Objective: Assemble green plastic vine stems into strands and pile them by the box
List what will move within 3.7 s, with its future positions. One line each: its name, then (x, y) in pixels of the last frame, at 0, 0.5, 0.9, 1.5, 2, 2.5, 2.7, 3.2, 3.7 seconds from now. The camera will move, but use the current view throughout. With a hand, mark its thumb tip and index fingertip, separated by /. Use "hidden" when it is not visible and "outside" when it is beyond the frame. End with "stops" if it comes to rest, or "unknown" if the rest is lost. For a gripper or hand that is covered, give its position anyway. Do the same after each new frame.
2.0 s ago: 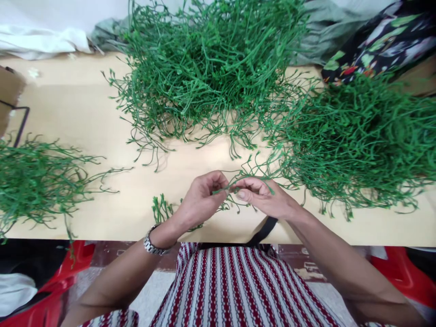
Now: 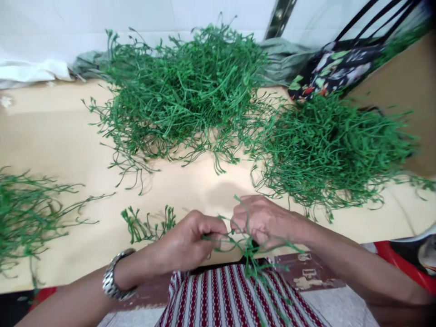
green plastic vine strand: (247, 247) (227, 207) (214, 178) (217, 189) (218, 191) (203, 190) (201, 201) (200, 171) (218, 195)
right hand: (242, 239)/(253, 239) (300, 188)/(294, 200) (255, 190)/(245, 183) (212, 226)/(204, 186) (214, 209)/(211, 206) (214, 213)/(223, 225) (216, 233)/(228, 249) (293, 181)/(302, 164) (234, 231)/(220, 177)

